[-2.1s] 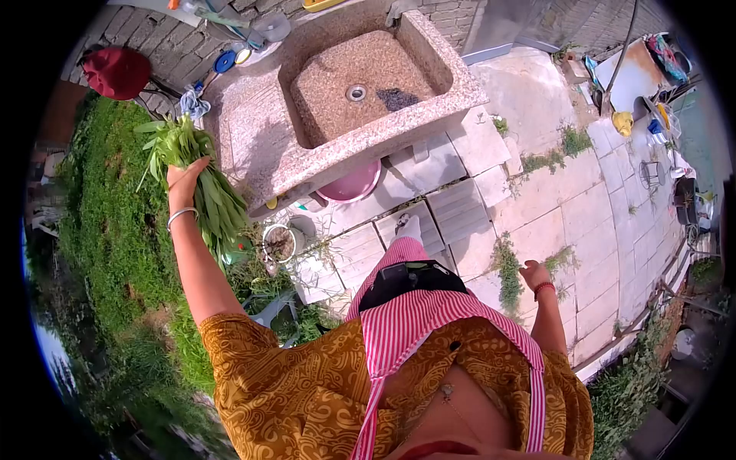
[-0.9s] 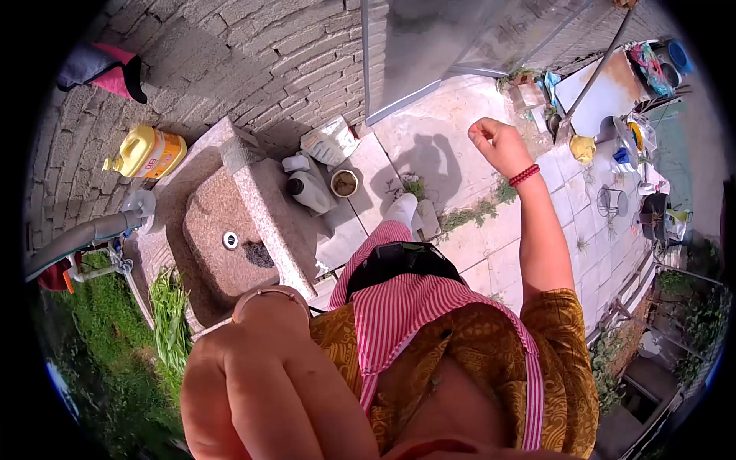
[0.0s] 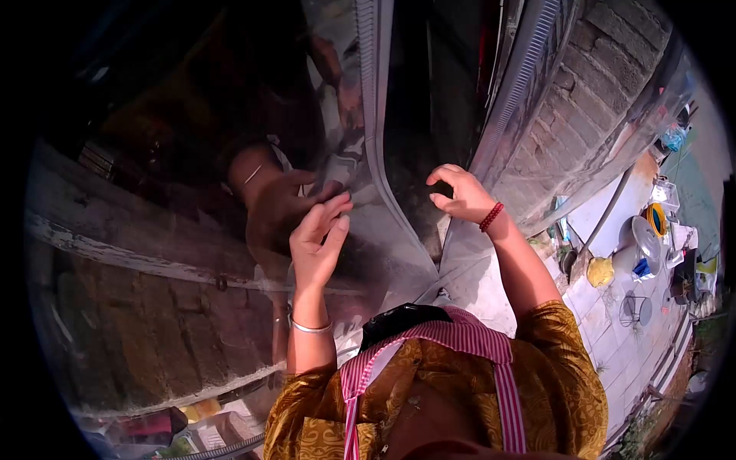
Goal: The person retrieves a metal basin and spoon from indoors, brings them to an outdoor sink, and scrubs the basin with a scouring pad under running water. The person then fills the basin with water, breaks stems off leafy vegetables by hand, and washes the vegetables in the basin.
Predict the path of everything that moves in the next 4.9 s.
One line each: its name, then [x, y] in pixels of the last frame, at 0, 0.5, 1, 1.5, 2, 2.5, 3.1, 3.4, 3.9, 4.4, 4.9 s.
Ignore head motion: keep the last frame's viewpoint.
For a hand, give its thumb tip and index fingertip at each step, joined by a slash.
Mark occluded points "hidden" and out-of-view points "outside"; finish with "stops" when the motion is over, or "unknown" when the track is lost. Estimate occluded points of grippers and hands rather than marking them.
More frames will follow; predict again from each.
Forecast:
clear plastic door curtain panel: [276, 195] [270, 227] [288, 202] hidden hidden hidden hidden hidden hidden hidden hidden
clear plastic door curtain panel: [546, 138] [488, 87] hidden hidden hidden hidden hidden hidden hidden hidden hidden
left hand: [342, 219]/[341, 206] [232, 172]/[227, 173] [273, 150]/[253, 145] [289, 120]/[280, 126] [245, 93]/[241, 99] [237, 98]/[235, 104] [223, 73]/[222, 75] [239, 58]/[238, 59] [250, 41]/[249, 41] [280, 13]/[281, 15] [290, 12]/[292, 13]
right hand: [437, 194]/[434, 182] [421, 66]/[424, 75] [380, 47]/[383, 51] [310, 32]/[313, 34] [294, 28]/[296, 28] [270, 23]/[271, 23] [268, 12]/[269, 13] [283, 7]/[284, 8] [290, 6]/[290, 10] outside [277, 13]/[277, 13]

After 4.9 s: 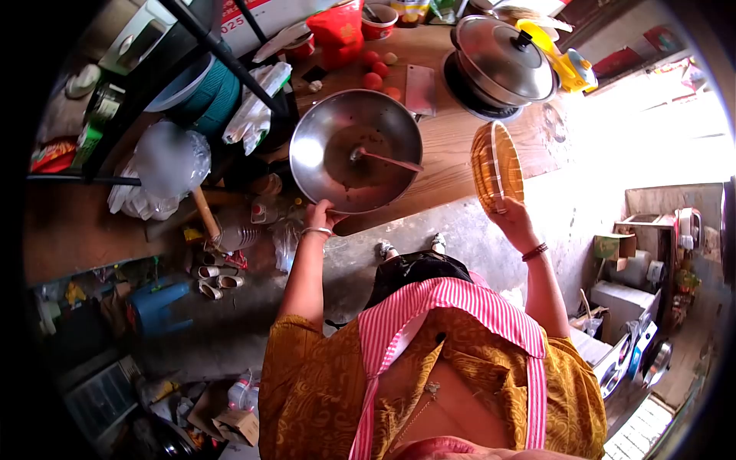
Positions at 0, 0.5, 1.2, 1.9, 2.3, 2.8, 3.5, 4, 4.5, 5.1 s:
metal basin: [355, 151] [302, 236] [459, 239] [627, 203] [649, 182] [664, 159] [672, 140] [677, 134] [675, 123] [681, 136]
woven bamboo basket: [497, 168] [428, 188] [520, 196] [603, 209] hidden hidden hidden hidden hidden hidden
clear plastic door curtain panel: hidden hidden hidden hidden hidden [689, 169] [689, 169] [698, 147] [700, 144] [699, 157]
left hand: [329, 203]/[335, 199] [291, 303]/[289, 288] [397, 317]/[400, 304] [609, 207]/[607, 204] [639, 173]/[636, 176] [659, 152]/[657, 153] [670, 132]/[668, 133] [675, 127]/[673, 127] [674, 117]/[672, 117] [679, 130]/[678, 130]
right hand: [490, 214]/[495, 211] [434, 237]/[429, 236] [505, 255]/[507, 241] [576, 298]/[577, 297] [552, 312]/[548, 314] [643, 239]/[642, 241] [649, 209]/[647, 210] [683, 152]/[682, 151] [688, 153]/[690, 153] [700, 169]/[702, 171]

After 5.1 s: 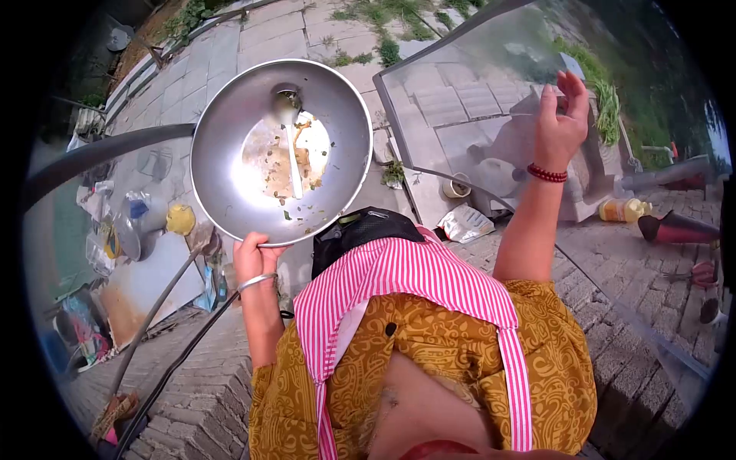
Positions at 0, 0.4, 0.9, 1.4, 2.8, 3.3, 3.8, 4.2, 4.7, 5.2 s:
metal basin: [282, 153] [288, 76] [425, 0] [565, 48] hidden [579, 138] [566, 147] stops
long metal spoon: [291, 138] [291, 138] [291, 138] [291, 138] [291, 138] [291, 138] [291, 138] [291, 138] [558, 157] [559, 141]
steel wool scouring pad: hidden hidden [550, 127] [550, 127] [550, 127] [550, 127] [558, 134] [566, 141] [579, 151] [564, 142]
clear plastic door curtain panel: [517, 149] [544, 122] [568, 165] [558, 157] [567, 200] stops
left hand: [262, 234]/[259, 211] [271, 122]/[274, 116] [390, 5]/[393, 8] [538, 23]/[540, 28] unknown
right hand: [550, 89]/[569, 75] [609, 98]/[612, 101] [631, 156]/[618, 146] [599, 189]/[593, 177] unknown

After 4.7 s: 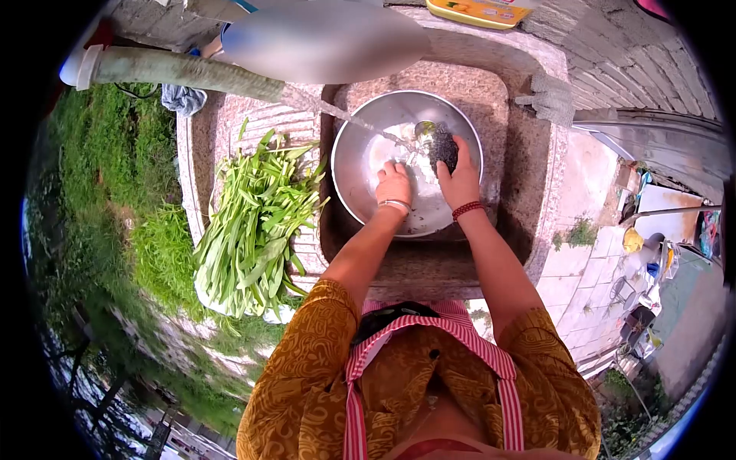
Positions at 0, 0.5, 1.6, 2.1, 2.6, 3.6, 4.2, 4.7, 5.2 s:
long metal spoon: [416, 149] [411, 178] [397, 194] [401, 190] [407, 155] [259, 109] [223, 126] stops
steel wool scouring pad: [443, 149] [421, 175] [426, 134] [401, 169] [410, 172] [434, 181] [398, 123] [410, 126] [420, 138]
left hand: [401, 176]/[399, 170] [408, 188]/[408, 190] [395, 206]/[389, 212] [400, 202]/[401, 207] [405, 190]/[408, 203] [239, 104]/[241, 109] [357, 193]/[350, 192] stops
right hand: [443, 164]/[458, 138] [424, 178]/[430, 161] [419, 153]/[427, 139] [414, 176]/[403, 157] [415, 155]/[403, 157] [429, 182]/[442, 165] [401, 144]/[397, 131] [411, 143]/[404, 135] [436, 153]/[427, 149]

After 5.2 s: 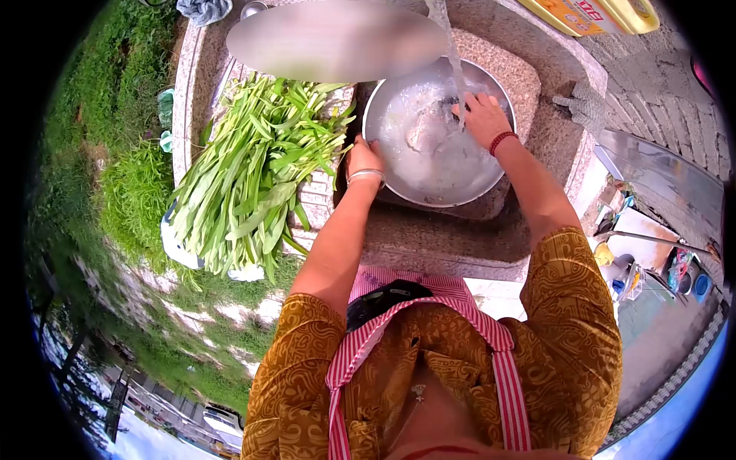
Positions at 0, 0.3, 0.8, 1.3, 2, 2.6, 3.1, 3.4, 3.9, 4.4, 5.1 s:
metal basin: [438, 131] [439, 134] [440, 150] [440, 151] [440, 152] [443, 152] [454, 171] [233, 183] [339, 195] [357, 253] [233, 234]
steel wool scouring pad: [455, 107] [458, 163] [465, 183] [456, 196] [466, 117] [495, 200] [566, 207] hidden [570, 203] [542, 262] [508, 217]
left hand: [376, 143]/[366, 143] [376, 143]/[367, 143] [378, 143]/[369, 141] [378, 144]/[368, 143] [380, 144]/[367, 144] [388, 151]/[378, 124] [359, 203]/[359, 157] [195, 264]/[203, 245] [243, 256]/[253, 216] [271, 291]/[274, 240] [201, 311]/[201, 314]
right hand: [468, 126]/[459, 119] [445, 183]/[451, 168] [465, 203]/[461, 193] [460, 195]/[454, 188] [465, 136]/[459, 130] [494, 178]/[506, 171] [561, 171]/[563, 170] unknown

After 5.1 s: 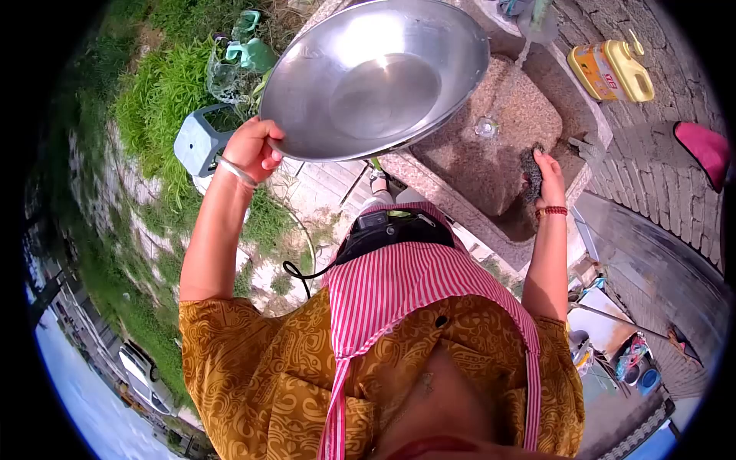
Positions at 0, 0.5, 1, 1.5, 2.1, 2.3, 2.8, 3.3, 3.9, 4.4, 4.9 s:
metal basin: [374, 78] [489, 129] [499, 139] [488, 120] [488, 114] [489, 114] [493, 108] stops
steel wool scouring pad: [532, 175] hidden hidden hidden [502, 177] stops
left hand: [279, 127]/[277, 130] [442, 129]/[439, 110] [435, 225]/[427, 225] [389, 229]/[375, 233] [323, 259]/[324, 259] [320, 265]/[321, 263] [320, 271]/[321, 265] [352, 208]/[349, 192] [389, 104]/[367, 43] [373, 94]/[363, 46] [367, 82]/[360, 55]
right hand: [537, 150]/[538, 155] [534, 178]/[526, 172] [518, 181]/[519, 179] [505, 156]/[503, 163] [501, 153]/[500, 159] [509, 152]/[506, 157] [515, 147]/[517, 147] [516, 156]/[513, 156] [467, 91]/[468, 83] [485, 50]/[480, 53] [320, 33]/outside

